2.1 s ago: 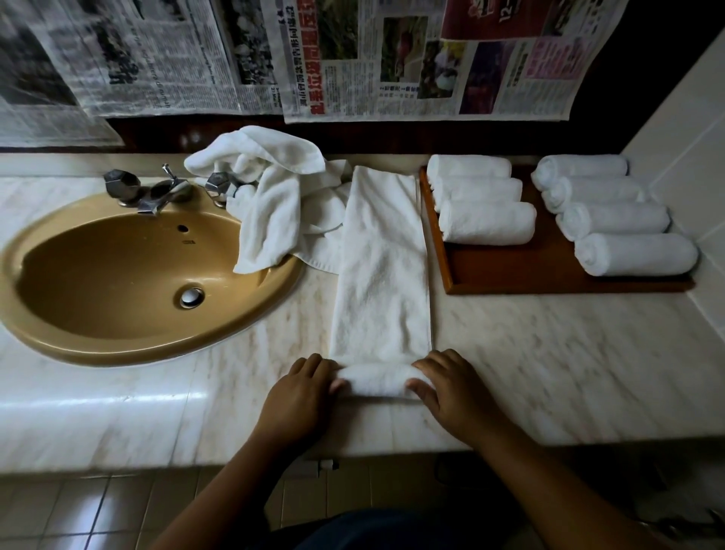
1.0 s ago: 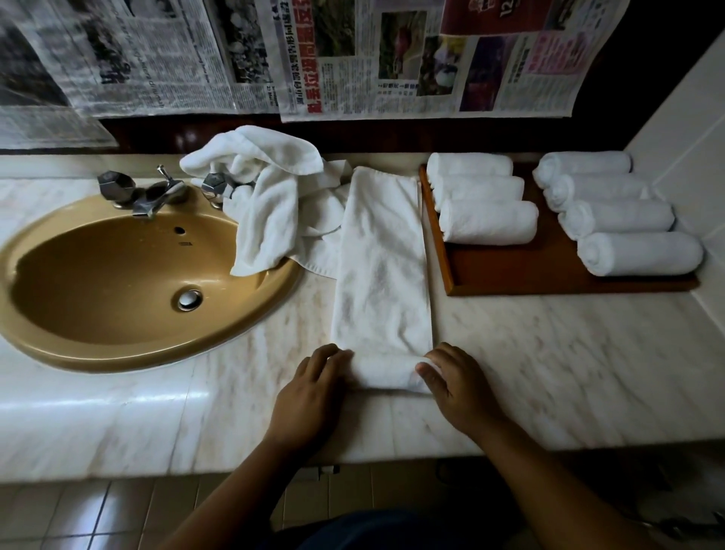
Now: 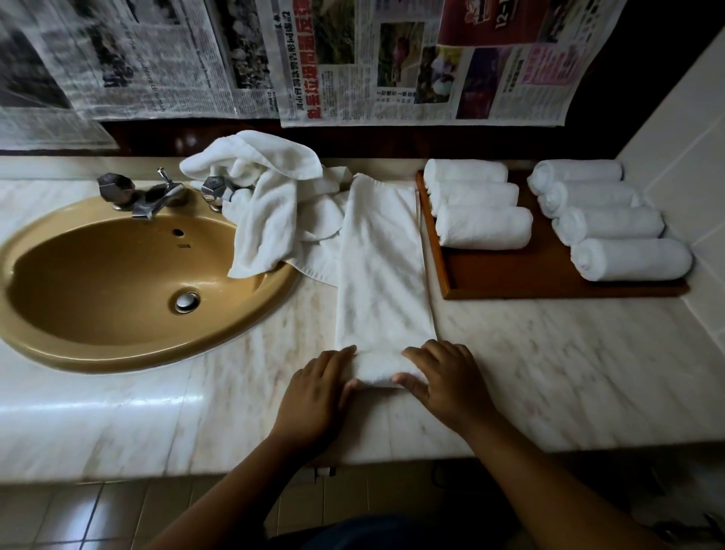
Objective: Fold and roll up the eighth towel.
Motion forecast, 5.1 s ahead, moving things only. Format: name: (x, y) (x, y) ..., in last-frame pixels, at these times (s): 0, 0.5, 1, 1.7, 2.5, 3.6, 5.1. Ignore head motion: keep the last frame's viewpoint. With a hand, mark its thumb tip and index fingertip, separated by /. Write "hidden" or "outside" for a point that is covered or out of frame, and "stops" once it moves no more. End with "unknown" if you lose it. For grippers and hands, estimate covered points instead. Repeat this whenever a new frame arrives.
white folded hand towel: (384, 293) (399, 307) (396, 307) (394, 309) (392, 307) (390, 298) (388, 336)
crumpled white towel: (285, 219) (285, 219) (285, 219) (285, 219) (285, 219) (288, 201) (285, 229)
left hand: (356, 377)/(352, 349) (373, 412)/(375, 373) (371, 378)/(367, 379) (385, 393)/(366, 381) (344, 344)/(348, 341) (259, 258)/(272, 257) (366, 386)/(358, 392)
right hand: (396, 373)/(409, 354) (421, 386)/(430, 373) (429, 357)/(441, 384) (417, 357)/(438, 383) (408, 351)/(411, 364) (403, 339)/(415, 356) (391, 393)/(405, 392)

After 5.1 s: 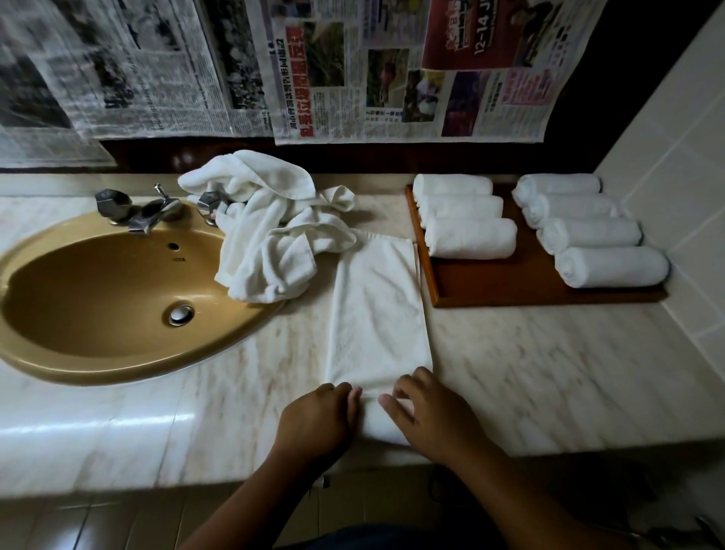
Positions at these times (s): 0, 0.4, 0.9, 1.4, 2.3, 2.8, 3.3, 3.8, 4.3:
left hand: (357, 391)/(350, 399) (357, 380)/(352, 401) (372, 438)/(349, 410) (367, 394)/(349, 404) (387, 427)/(355, 397) (361, 416)/(346, 383) (348, 375)/(356, 373) (376, 402)/(362, 383) (375, 376)/(356, 386)
right hand: (382, 399)/(396, 398) (381, 422)/(393, 400) (402, 384)/(420, 412) (401, 407)/(402, 393) (401, 403)/(404, 385) (412, 374)/(411, 388) (409, 369)/(406, 366) (414, 363)/(422, 390) (405, 376)/(401, 380)

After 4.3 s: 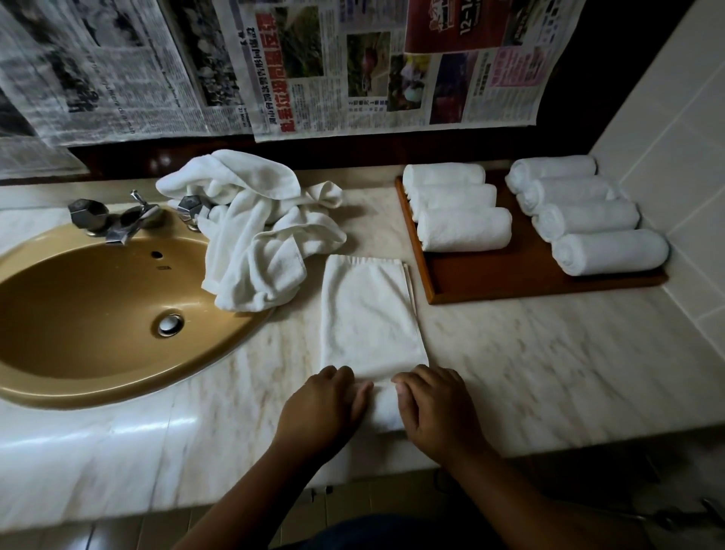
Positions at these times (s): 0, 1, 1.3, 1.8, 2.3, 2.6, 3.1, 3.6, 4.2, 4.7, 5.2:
white folded hand towel: (373, 350) (372, 358) (372, 359) (371, 355) (371, 357) (366, 361) (367, 362) (361, 364) stops
left hand: (371, 385)/(352, 394) (374, 385)/(352, 394) (388, 436)/(359, 388) (390, 421)/(356, 385) (374, 427)/(358, 380) (380, 426)/(359, 379) (374, 451)/(354, 392) (379, 415)/(359, 370) (377, 417)/(352, 370) (373, 403)/(352, 349) (380, 420)/(355, 368)
right hand: (402, 381)/(399, 385) (401, 370)/(415, 398) (400, 366)/(416, 394) (400, 376)/(400, 381) (403, 360)/(412, 385) (404, 388)/(400, 369) (408, 366)/(404, 375) (402, 410)/(394, 359) (402, 396)/(392, 356) (396, 408)/(393, 344) (399, 401)/(392, 352)

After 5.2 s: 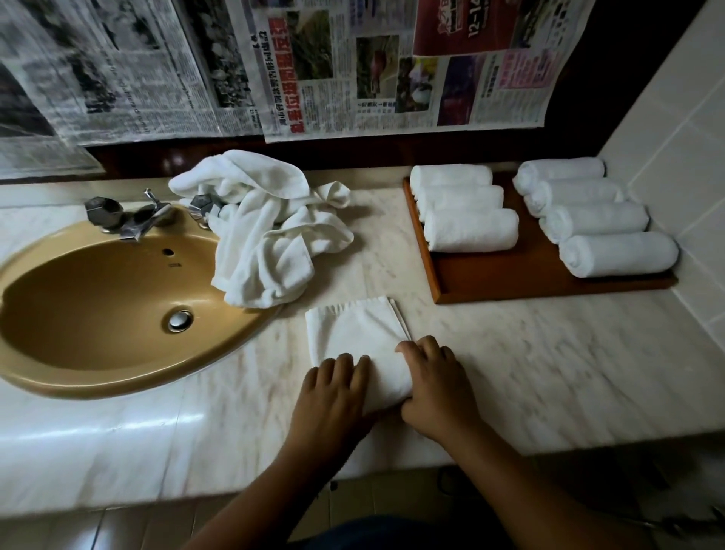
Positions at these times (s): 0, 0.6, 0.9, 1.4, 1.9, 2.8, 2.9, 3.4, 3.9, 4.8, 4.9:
white folded hand towel: (365, 359) (364, 359) (367, 363) (366, 364) (361, 367) (365, 375) (368, 375) (371, 371) (371, 373) (371, 355) (371, 355)
left hand: (385, 416)/(361, 364) (385, 399)/(359, 351) (341, 380)/(321, 351) (349, 375)/(344, 352) (355, 352)/(335, 311) (329, 320)/(321, 310) (330, 320)/(323, 312) (362, 361)/(356, 359) (361, 399)/(342, 361) (376, 425)/(365, 366) (380, 423)/(364, 367)
right hand: (404, 398)/(398, 350) (411, 397)/(410, 343) (405, 398)/(416, 343) (407, 404)/(394, 362) (380, 407)/(367, 354) (414, 417)/(381, 379) (416, 414)/(384, 377) (402, 414)/(384, 363) (412, 415)/(405, 361) (390, 354)/(379, 339) (392, 355)/(381, 341)

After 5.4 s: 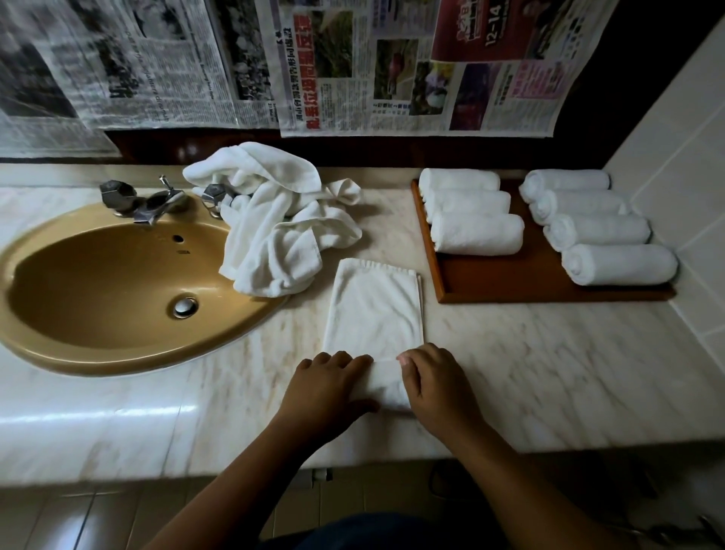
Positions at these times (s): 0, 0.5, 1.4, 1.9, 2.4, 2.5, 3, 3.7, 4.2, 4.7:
white folded hand towel: (373, 344) (364, 350) (372, 352) (373, 359) (335, 351) (332, 353) (329, 351) (331, 347) (334, 344) (345, 337)
left hand: (380, 402)/(368, 354) (387, 387)/(345, 384) (367, 330)/(358, 332) (360, 436)/(365, 390) (241, 396)/(280, 356) (235, 390)/(280, 358) (317, 384)/(301, 365) (337, 384)/(315, 380) (292, 355)/(309, 337) (317, 355)/(309, 359)
right hand: (406, 358)/(404, 365) (406, 366)/(408, 375) (378, 425)/(389, 386) (385, 419)/(385, 380) (358, 394)/(351, 385) (356, 391)/(350, 386) (372, 384)/(360, 384) (364, 376)/(352, 372) (362, 384)/(352, 377) (378, 346)/(373, 334)

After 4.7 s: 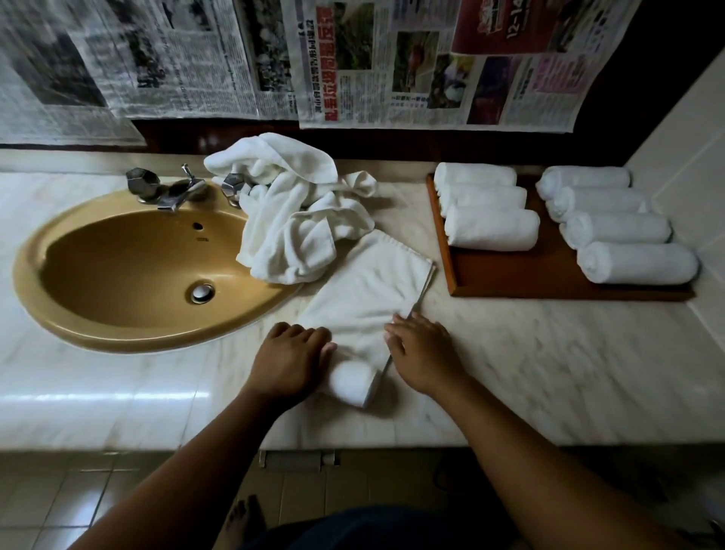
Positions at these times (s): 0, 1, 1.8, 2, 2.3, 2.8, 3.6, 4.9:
white folded hand towel: (357, 324) (393, 342) (383, 339) (381, 335) (382, 332) (383, 333) (386, 337) (384, 340)
left hand: (330, 341)/(321, 344) (380, 390)/(356, 374) (383, 392)/(372, 370) (379, 367)/(367, 370) (385, 378)/(375, 359) (387, 399)/(371, 357) (380, 394)/(371, 353) (383, 389)/(367, 345)
right hand: (389, 335)/(384, 324) (401, 391)/(411, 373) (419, 357)/(422, 376) (410, 359)/(412, 364) (409, 355)/(412, 368) (411, 367)/(408, 352) (406, 358)/(412, 360) (418, 336)/(426, 363)

